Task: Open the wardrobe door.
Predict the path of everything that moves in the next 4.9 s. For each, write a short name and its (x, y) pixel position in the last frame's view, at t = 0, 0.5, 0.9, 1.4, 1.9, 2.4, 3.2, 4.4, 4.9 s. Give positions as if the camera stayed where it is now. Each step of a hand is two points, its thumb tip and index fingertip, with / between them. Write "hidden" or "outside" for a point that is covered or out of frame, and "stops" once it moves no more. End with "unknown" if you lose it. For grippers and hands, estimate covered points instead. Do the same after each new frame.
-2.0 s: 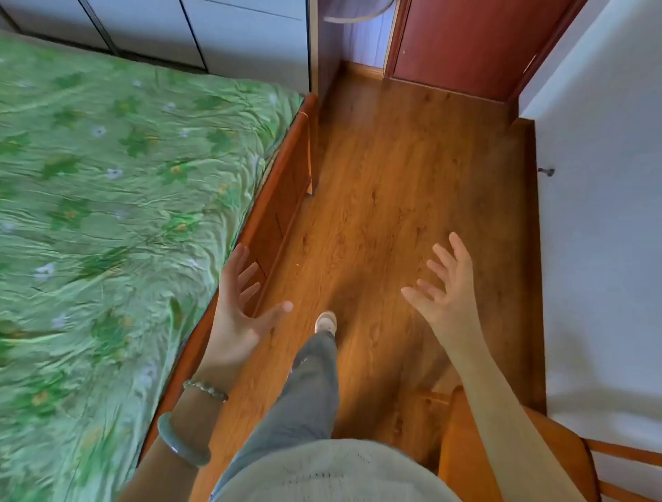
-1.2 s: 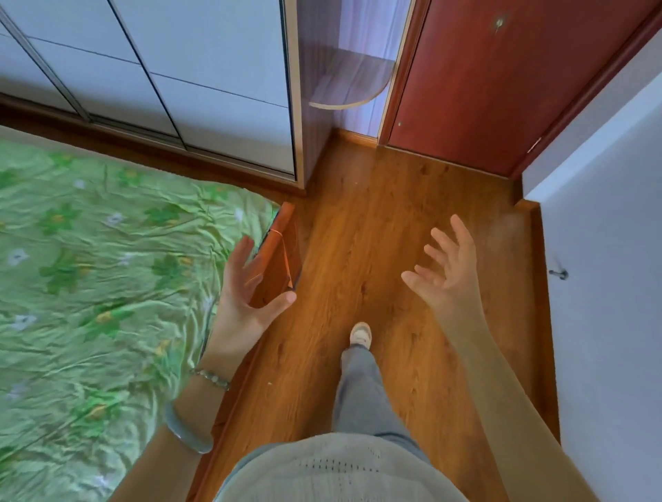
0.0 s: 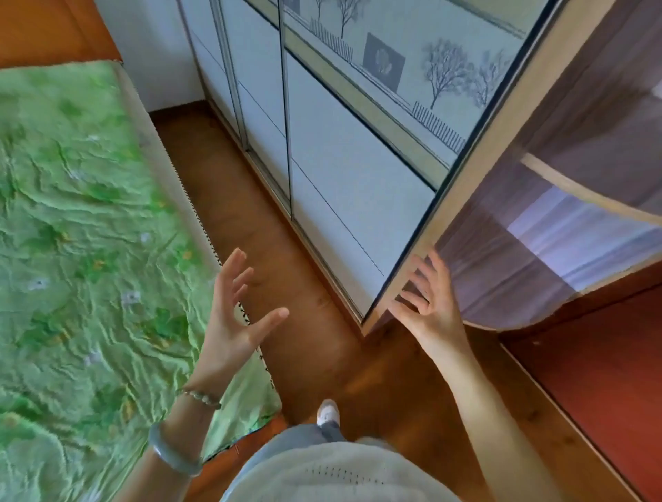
sliding wardrobe door with tree pattern: (255, 67) (255, 67) (255, 67) (255, 67) (255, 67) (255, 67) outside outside outside
left hand: (288, 310)/(245, 249) (243, 203)/(190, 170) (202, 105)/(154, 84) (178, 54)/(140, 35) (178, 2)/outside outside outside outside outside
right hand: (382, 304)/(419, 246) (299, 174)/(308, 127) (252, 84)/(261, 55) (229, 50)/(236, 23) (218, 14)/outside (232, 3)/outside outside outside outside

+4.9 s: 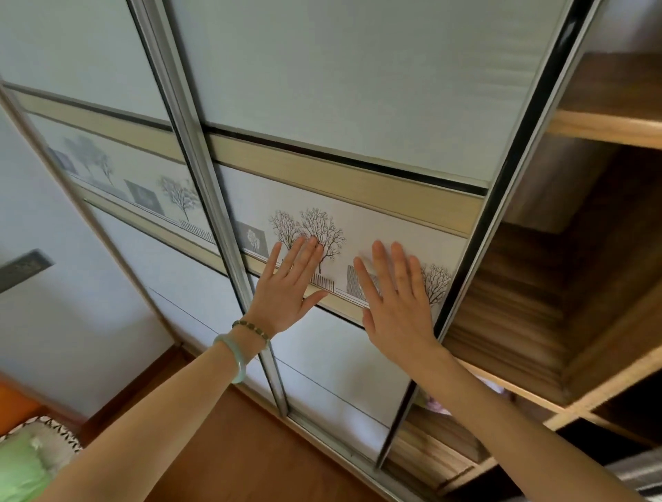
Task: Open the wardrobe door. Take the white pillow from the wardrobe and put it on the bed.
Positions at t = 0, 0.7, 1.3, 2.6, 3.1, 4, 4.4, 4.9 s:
sliding wardrobe door with tree pattern: (316, 207) (285, 200) (247, 182) (222, 198) (260, 285) stops
white pillow: (488, 385) (488, 385) (488, 385) (488, 385) (488, 385) (488, 385) (488, 385) (363, 350)
left hand: (326, 286)/(317, 243) (316, 313)/(315, 274) (282, 293)/(279, 254) (253, 275)/(240, 242) (307, 317)/(303, 289) (339, 369)/(344, 341) (332, 345)/(354, 326) (337, 326)/(340, 326)
right hand: (371, 303)/(362, 253) (355, 272)/(346, 229) (304, 249)/(276, 205) (289, 244)/(272, 207) (339, 321)/(349, 284) (403, 405)/(411, 380) (436, 404)/(433, 363) (443, 397)/(434, 374)

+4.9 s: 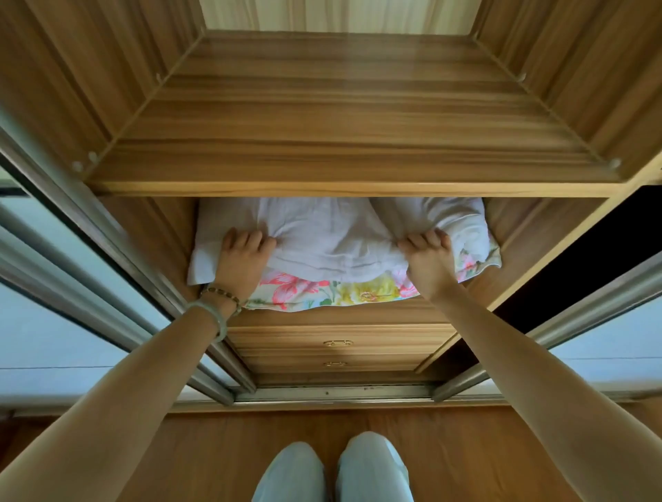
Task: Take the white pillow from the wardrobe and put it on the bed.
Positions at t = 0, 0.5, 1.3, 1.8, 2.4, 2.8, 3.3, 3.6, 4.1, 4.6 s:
white pillow: (339, 236) (346, 308) (347, 352) (344, 346) (320, 320) (322, 344) (204, 489) outside hidden hidden
left hand: (253, 254)/(259, 252) (256, 338)/(269, 337) (252, 406)/(186, 385) (290, 393)/(293, 373) (268, 373)/(265, 376) (274, 430)/(258, 439) outside outside unknown
right hand: (425, 271)/(405, 251) (458, 329)/(436, 311) (432, 389)/(417, 380) (319, 291)/(324, 253) (286, 262)/(291, 242) (299, 277)/(297, 261) (205, 344)/(189, 314) outside unknown

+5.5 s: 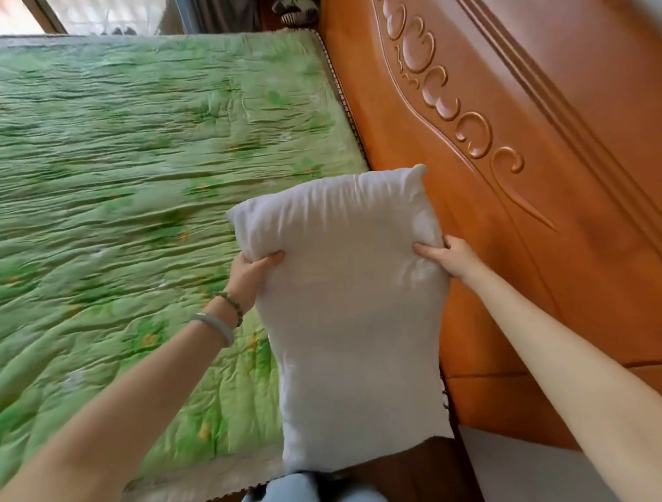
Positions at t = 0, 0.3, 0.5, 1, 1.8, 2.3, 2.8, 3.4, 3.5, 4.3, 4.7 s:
white pillow: (352, 316) (343, 284) (338, 265) (329, 247) (318, 230) (315, 225) (318, 223) (318, 223) (318, 223) (318, 243) (322, 259)
left hand: (284, 256)/(276, 247) (283, 231)/(276, 227) (279, 218)/(272, 216) (284, 212)/(277, 207) (235, 178)/(235, 185) (242, 186)/(244, 193) (277, 181)/(270, 177) (293, 174)/(285, 166) (306, 190)/(298, 176) (241, 228)/(246, 238) (261, 254)/(267, 269)
right hand: (414, 246)/(420, 240) (393, 223)/(401, 220) (380, 207)/(386, 205) (363, 211)/(366, 210) (374, 161)/(372, 164) (343, 175)/(349, 176) (325, 168)/(329, 164) (321, 170)/(321, 161) (313, 182)/(311, 169) (367, 199)/(366, 202) (370, 233)/(368, 236)

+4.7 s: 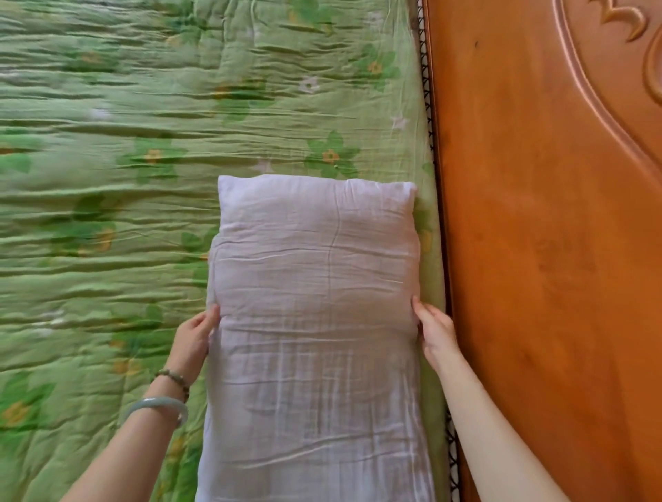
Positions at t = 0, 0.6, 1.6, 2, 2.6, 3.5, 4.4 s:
white pillow: (316, 342) (317, 362) (314, 360) (310, 360) (316, 348) (312, 345) (312, 345)
left hand: (219, 303)/(227, 326) (223, 380)/(215, 399) (188, 471)/(201, 492) outside outside outside (261, 389)/(250, 341)
right hand: (409, 300)/(405, 303) (402, 369)/(400, 374) (403, 450)/(406, 453) outside outside outside/(412, 480) (349, 378)/(363, 337)

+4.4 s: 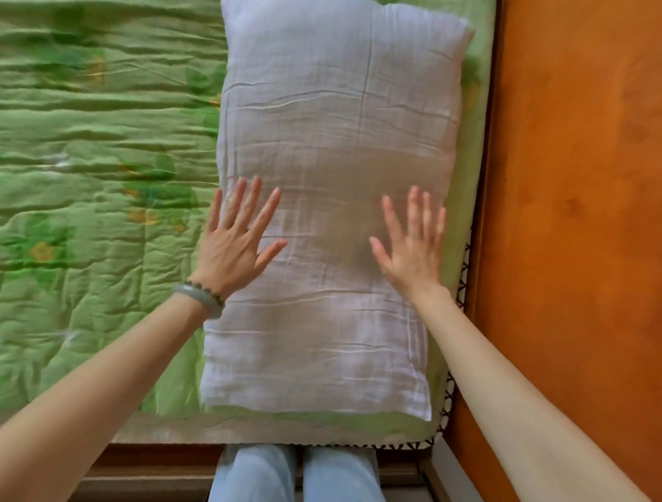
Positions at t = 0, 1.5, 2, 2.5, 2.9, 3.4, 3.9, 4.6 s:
left hand: (285, 235)/(272, 189) outside (286, 45)/(271, 22) (273, 80)/(246, 40) (342, 81)/(333, 42) (275, 138)/(249, 95) (286, 207)/(264, 167) (308, 360)/(315, 318)
right hand: (372, 234)/(390, 195) (404, 13)/outside (362, 47)/(372, 22) (426, 71)/(450, 35) (348, 79)/(356, 44) (410, 121)/(441, 83) (394, 189)/(417, 152) (330, 361)/(335, 318)

